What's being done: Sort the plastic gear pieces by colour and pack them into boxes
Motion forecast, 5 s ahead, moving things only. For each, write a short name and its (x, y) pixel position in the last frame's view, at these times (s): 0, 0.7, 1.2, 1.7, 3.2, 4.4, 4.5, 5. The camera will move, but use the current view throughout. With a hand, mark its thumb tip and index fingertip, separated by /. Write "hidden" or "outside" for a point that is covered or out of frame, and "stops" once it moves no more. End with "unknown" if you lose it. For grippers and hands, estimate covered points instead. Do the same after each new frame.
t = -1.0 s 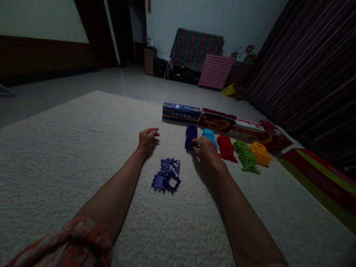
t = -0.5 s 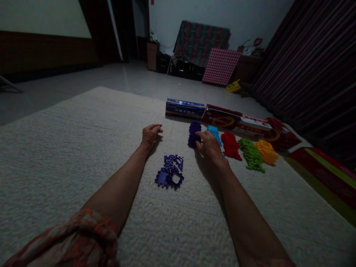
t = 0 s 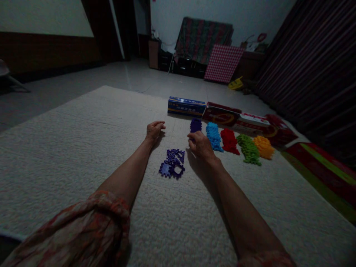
purple square gear piece with a hole: (177, 170) (178, 169) (182, 165) (188, 157) (196, 139) hidden hidden hidden
left hand: (165, 125)/(165, 122) (174, 160)/(179, 149) (176, 158)/(180, 158) (174, 137)/(174, 139) (172, 136)/(173, 138) (167, 128)/(167, 131) stops
right hand: (190, 141)/(186, 139) (181, 166)/(178, 157) (187, 164)/(180, 159) (192, 154)/(188, 151) (201, 139)/(196, 136) (184, 151)/(180, 152) (180, 157)/(177, 158) (171, 177)/(168, 171)

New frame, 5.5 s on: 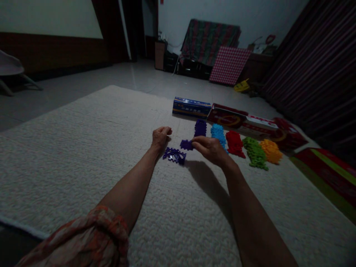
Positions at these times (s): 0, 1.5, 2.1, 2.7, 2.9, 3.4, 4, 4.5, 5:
purple triangular gear piece: (181, 157) hidden (175, 157) (186, 155) (184, 155) (191, 161) (193, 164) (197, 144) (196, 146)
purple triangular gear piece: (174, 157) (174, 157) (171, 159) (186, 165) (186, 165) (187, 167) (189, 172) (183, 172) (183, 172)

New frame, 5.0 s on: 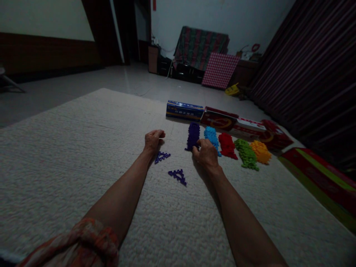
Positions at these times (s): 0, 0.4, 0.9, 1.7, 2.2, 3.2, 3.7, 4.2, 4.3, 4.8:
purple triangular gear piece: (161, 156) (161, 156) (171, 158) (185, 160) (185, 161) (191, 150) hidden hidden hidden hidden
purple triangular gear piece: (179, 176) (179, 176) (179, 176) (179, 176) (179, 176) (179, 176) (177, 174) (183, 159) (184, 156) (184, 163)
left hand: (163, 131)/(164, 133) (155, 128)/(155, 129) (154, 128)/(154, 128) (160, 129)/(160, 131) stops
right hand: (196, 146)/(196, 143) (173, 157)/(168, 155) (164, 158)/(159, 159) (189, 162)/(184, 154) (191, 158)/(188, 157) (188, 158)/(185, 160) (182, 178)/(180, 176) unknown

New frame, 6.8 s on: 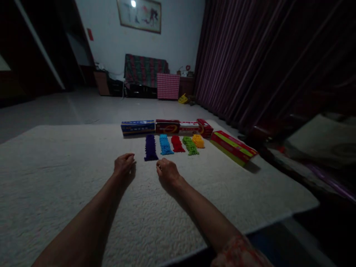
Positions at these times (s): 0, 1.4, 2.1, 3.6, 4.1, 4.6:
red and yellow-green cardboard box: (233, 148) (228, 148) (172, 163) (151, 176) (153, 174) (153, 173)
left hand: (134, 157)/(135, 157) (141, 167)/(143, 167) unknown
right hand: (158, 167)/(156, 168) (228, 150)/(236, 144) (183, 171)/(181, 156) (154, 191)/(149, 188) (156, 189)/(153, 187) (156, 189)/(152, 190)

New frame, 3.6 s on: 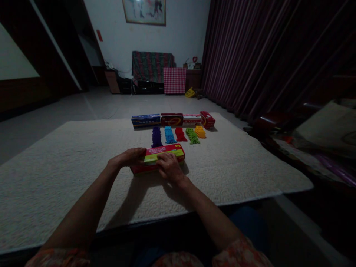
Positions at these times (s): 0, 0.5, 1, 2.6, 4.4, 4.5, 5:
red and yellow-green cardboard box: (157, 159) (158, 157) (157, 156) (160, 157) (133, 157) (136, 156) (141, 156)
right hand: (159, 168)/(155, 166) (161, 167)/(158, 166) (161, 167)/(158, 167) (185, 144)/(179, 146) (162, 146)/(160, 152) (164, 144)/(162, 151) (172, 139)/(169, 147)

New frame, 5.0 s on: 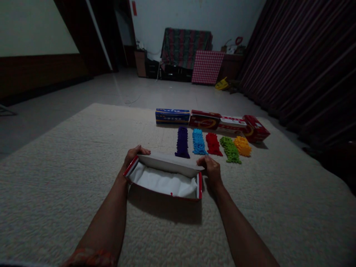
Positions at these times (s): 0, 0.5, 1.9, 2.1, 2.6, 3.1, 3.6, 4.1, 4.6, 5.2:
bunch of purple gear pieces: hidden (182, 152) (182, 153) (181, 152) (182, 143) (147, 176) stops
right hand: (206, 155)/(199, 163) (192, 151)/(193, 154) (186, 155)/(186, 151) (185, 155)/(184, 153) (184, 148)/(184, 146) (153, 179)/(153, 180) (151, 178)/(153, 179) (152, 178)/(154, 174) (153, 183)/(151, 175) (149, 180)/(147, 175)

